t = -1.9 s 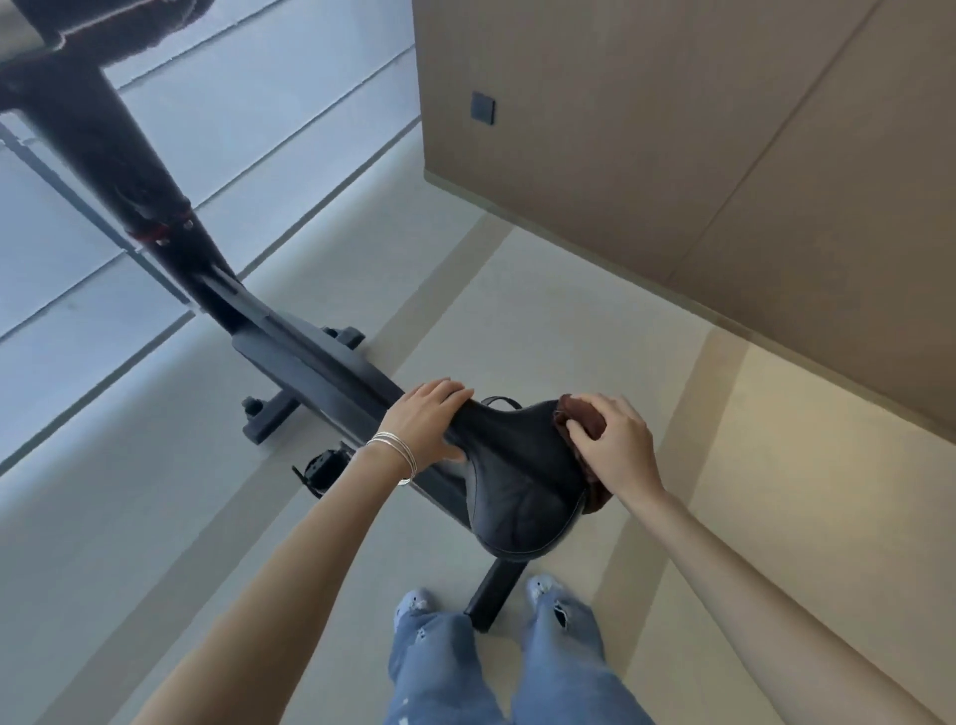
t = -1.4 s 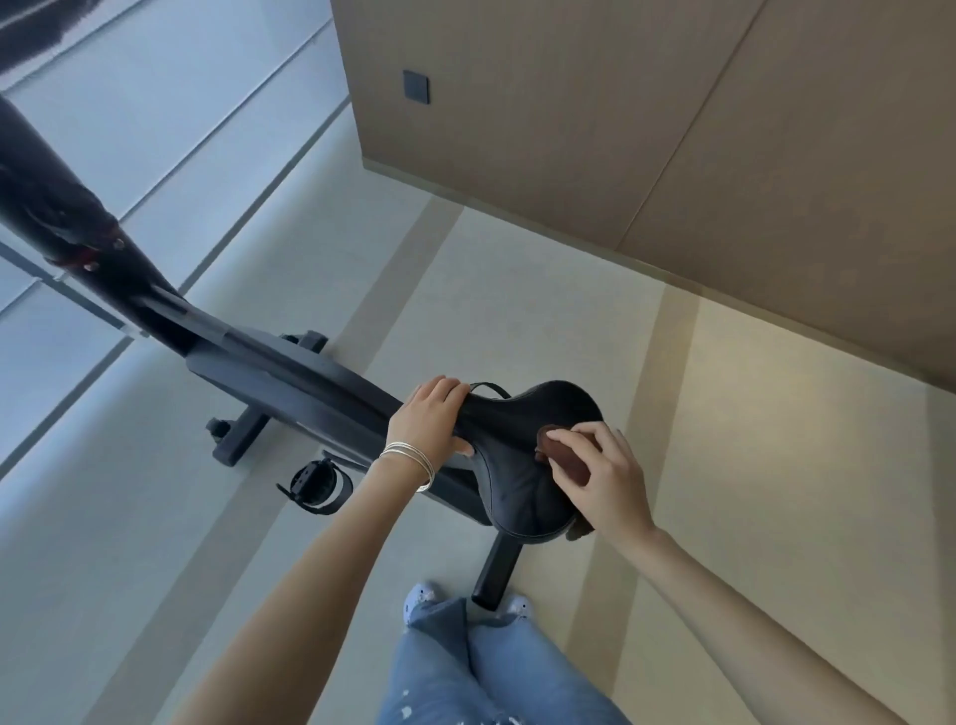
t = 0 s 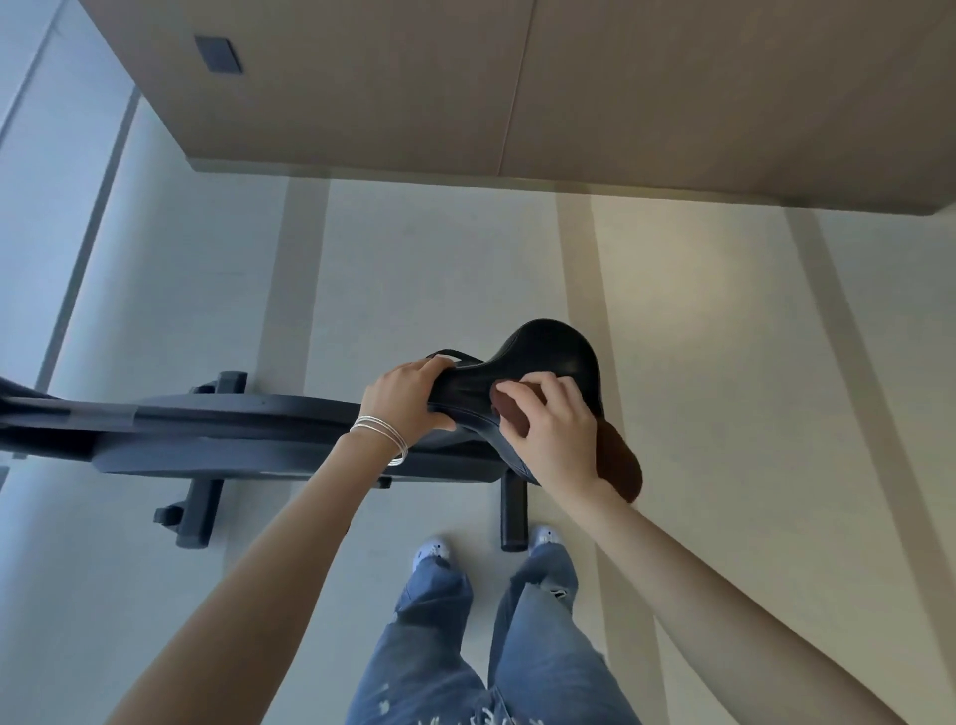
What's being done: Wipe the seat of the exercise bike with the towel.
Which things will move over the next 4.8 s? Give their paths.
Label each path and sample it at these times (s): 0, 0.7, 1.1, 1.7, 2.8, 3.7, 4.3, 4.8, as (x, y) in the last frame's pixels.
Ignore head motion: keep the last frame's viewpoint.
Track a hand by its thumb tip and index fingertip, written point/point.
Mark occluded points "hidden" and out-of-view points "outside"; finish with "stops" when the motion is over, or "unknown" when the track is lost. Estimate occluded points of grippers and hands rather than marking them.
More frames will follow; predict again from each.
brown towel: (609, 453) (555, 470) (522, 453) (575, 458) (567, 349) (589, 372) (552, 369) (599, 339)
left hand: (454, 419)/(452, 365) (455, 417)/(453, 365) (457, 417)/(455, 367) (485, 416)/(462, 357) (491, 410)/(444, 372) (592, 443)/(492, 426) (598, 418)/(492, 432) (584, 388)/(493, 436)
right hand: (508, 411)/(505, 387) (543, 482)/(541, 451) (510, 466)/(508, 437) (550, 392)/(553, 371) (550, 341)/(535, 324) (586, 384)/(569, 373) (491, 385)/(466, 382) (573, 353)/(559, 350)

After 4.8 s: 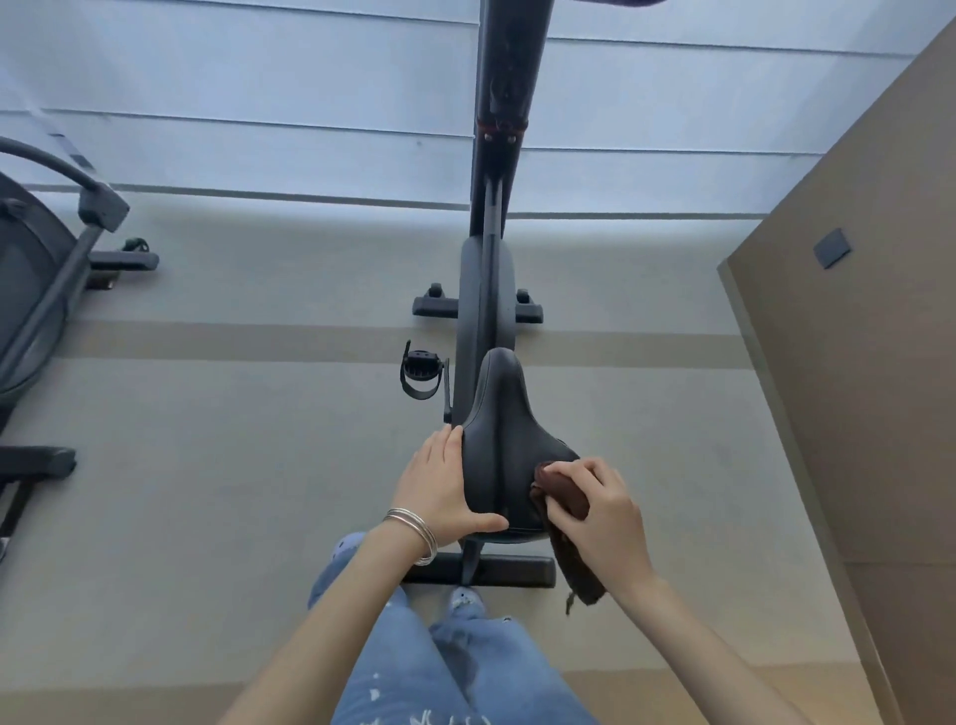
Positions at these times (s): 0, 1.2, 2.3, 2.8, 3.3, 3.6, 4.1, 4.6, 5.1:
brown towel: (566, 531) (489, 359) (570, 505) (531, 422) (499, 525) (548, 503) (537, 500) (455, 464) (437, 450)
left hand: (509, 512)/(459, 417) (506, 512)/(459, 413) (478, 533)/(457, 420) (434, 515)/(464, 420) (439, 445)/(487, 384) (481, 415)/(541, 384) (485, 418)/(541, 398) (483, 410)/(541, 400) (481, 398)/(536, 401)
right hand: (547, 501)/(546, 476) (483, 364)/(488, 348) (555, 519)/(554, 493) (517, 418)/(531, 402) (490, 507)/(510, 490) (568, 462)/(589, 458) (538, 492)/(564, 490) (445, 458)/(472, 460) (434, 445)/(457, 441)

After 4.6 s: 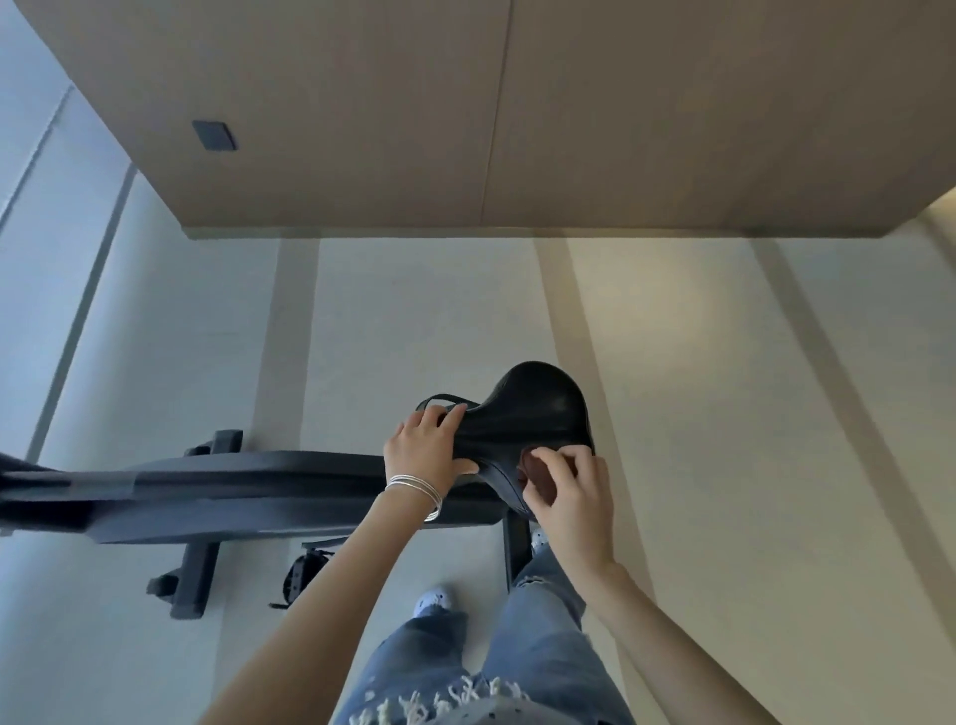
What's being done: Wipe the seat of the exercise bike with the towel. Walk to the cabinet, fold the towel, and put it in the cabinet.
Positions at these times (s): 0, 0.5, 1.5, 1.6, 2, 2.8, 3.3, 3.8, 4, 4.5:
brown towel: (539, 477) (528, 496) (525, 420) (564, 445) (618, 526) (902, 711) outside outside outside outside
left hand: (475, 455)/(462, 396) (461, 458)/(464, 401) (460, 458)/(460, 401) (459, 458)/(460, 401) (462, 460)/(458, 404) (772, 602)/(808, 570) outside outside outside outside
right hand: (531, 490)/(537, 459) (521, 502)/(519, 476) (512, 390)/(514, 371) (544, 394)/(549, 374) (618, 481)/(627, 466) (931, 693)/(937, 676) outside outside outside outside

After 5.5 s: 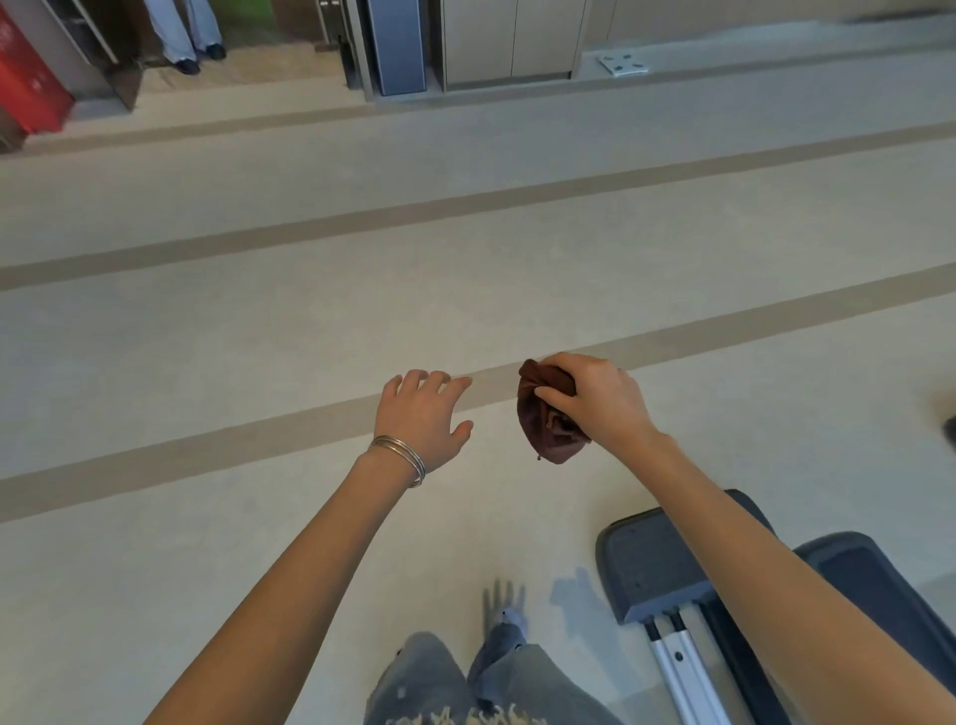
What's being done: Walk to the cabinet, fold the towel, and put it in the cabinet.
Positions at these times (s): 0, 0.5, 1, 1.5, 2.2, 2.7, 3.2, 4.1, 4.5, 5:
brown towel: (548, 413) (540, 305) (509, 218) (541, 154) (576, 94) (558, 21) (546, 27) outside outside outside
left hand: (469, 414)/(466, 370) (471, 308)/(470, 272) (450, 211)/(452, 185) (487, 154)/(484, 134) (531, 92)/(528, 75) (518, 26)/(517, 10) (511, 24)/(510, 11) outside outside outside
right hand: (538, 385)/(541, 369) (528, 280)/(531, 274) (501, 195)/(505, 187) (533, 133)/(536, 129) (568, 75)/(570, 73) (553, 5)/(555, 3) (540, 11)/(541, 11) outside outside outside

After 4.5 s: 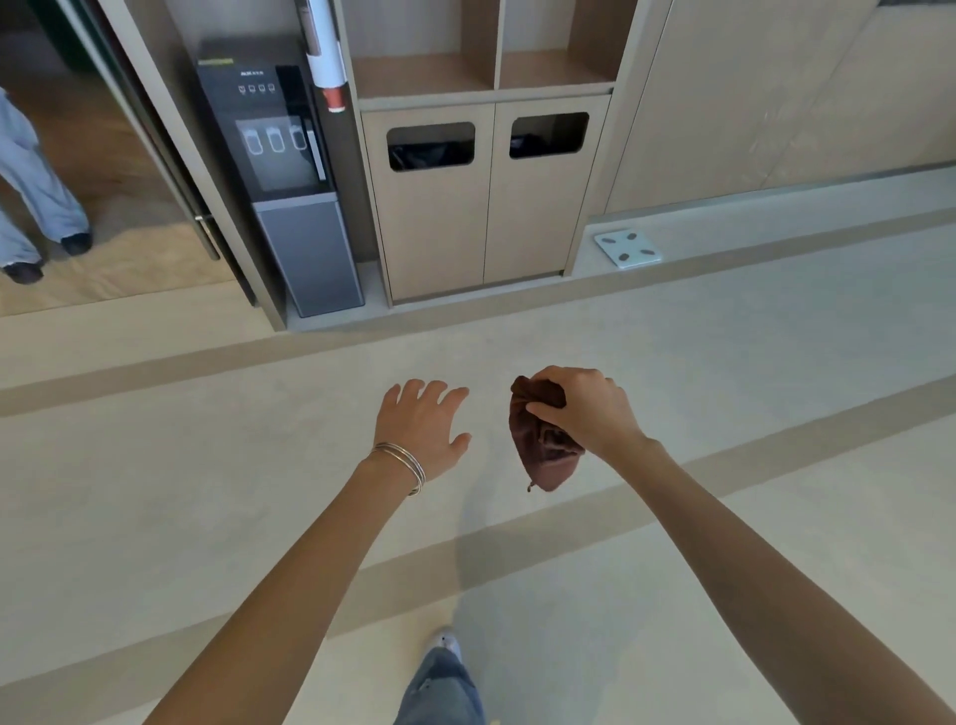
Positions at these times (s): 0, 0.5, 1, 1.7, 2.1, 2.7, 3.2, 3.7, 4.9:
brown towel: (544, 433) (530, 358) (568, 228) (574, 160) (563, 140) (584, 86) (574, 47) (533, 28) (560, 75)
left hand: (468, 425)/(464, 378) (471, 339)/(470, 306) (529, 224)/(522, 199) (536, 157)/(534, 142) (529, 132)/(530, 119) (557, 93)/(552, 81) (556, 73)/(549, 64) (524, 60)/(514, 52) (538, 79)/(532, 75)
right hand: (530, 400)/(531, 385) (520, 327)/(522, 319) (561, 210)/(561, 206) (567, 145)/(568, 143) (557, 121)/(558, 121) (577, 74)/(576, 72) (566, 33)/(566, 31) (536, 19)/(531, 12) (583, 65)/(577, 63)

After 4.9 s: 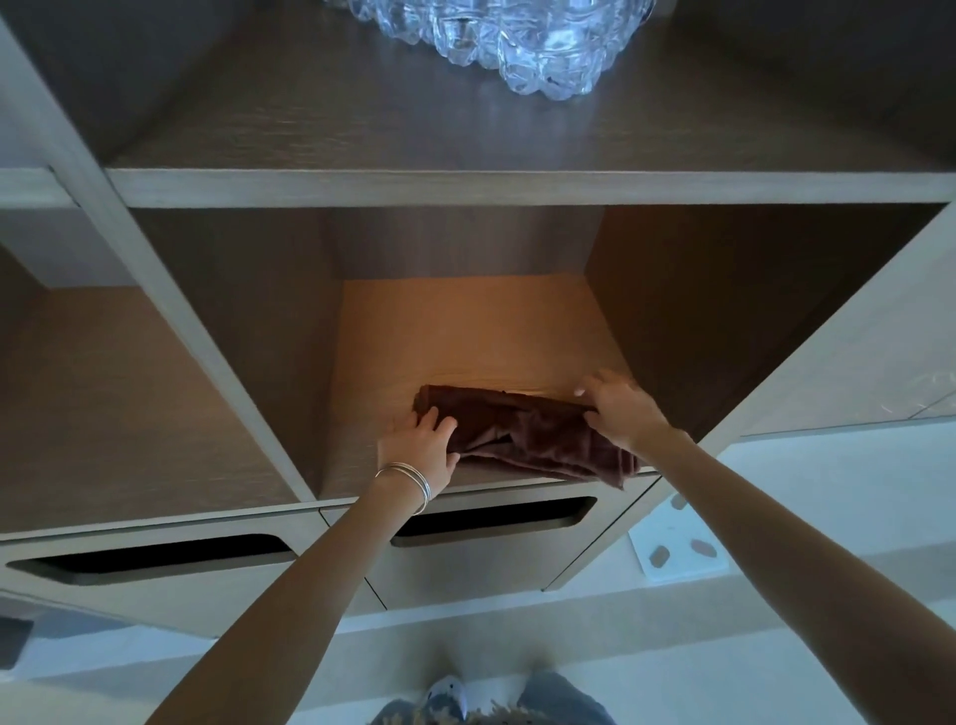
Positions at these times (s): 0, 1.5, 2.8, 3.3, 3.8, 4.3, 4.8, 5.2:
brown towel: (523, 433) (501, 420) (521, 401) (534, 456) (546, 491) (540, 453) (538, 457) (546, 447)
left hand: (456, 448)/(450, 417) (443, 445)/(450, 408) (462, 506)/(467, 465) (479, 558)/(488, 544) (514, 498)/(518, 486) (511, 397)/(509, 388) (509, 402)/(512, 398) (539, 485)/(537, 438)
right hand: (591, 411)/(578, 395) (591, 427)/(561, 407) (520, 521)/(512, 487) (554, 541)/(546, 515) (585, 501)/(561, 487) (569, 393)/(558, 394) (550, 441)/(549, 423) (559, 451)/(552, 419)

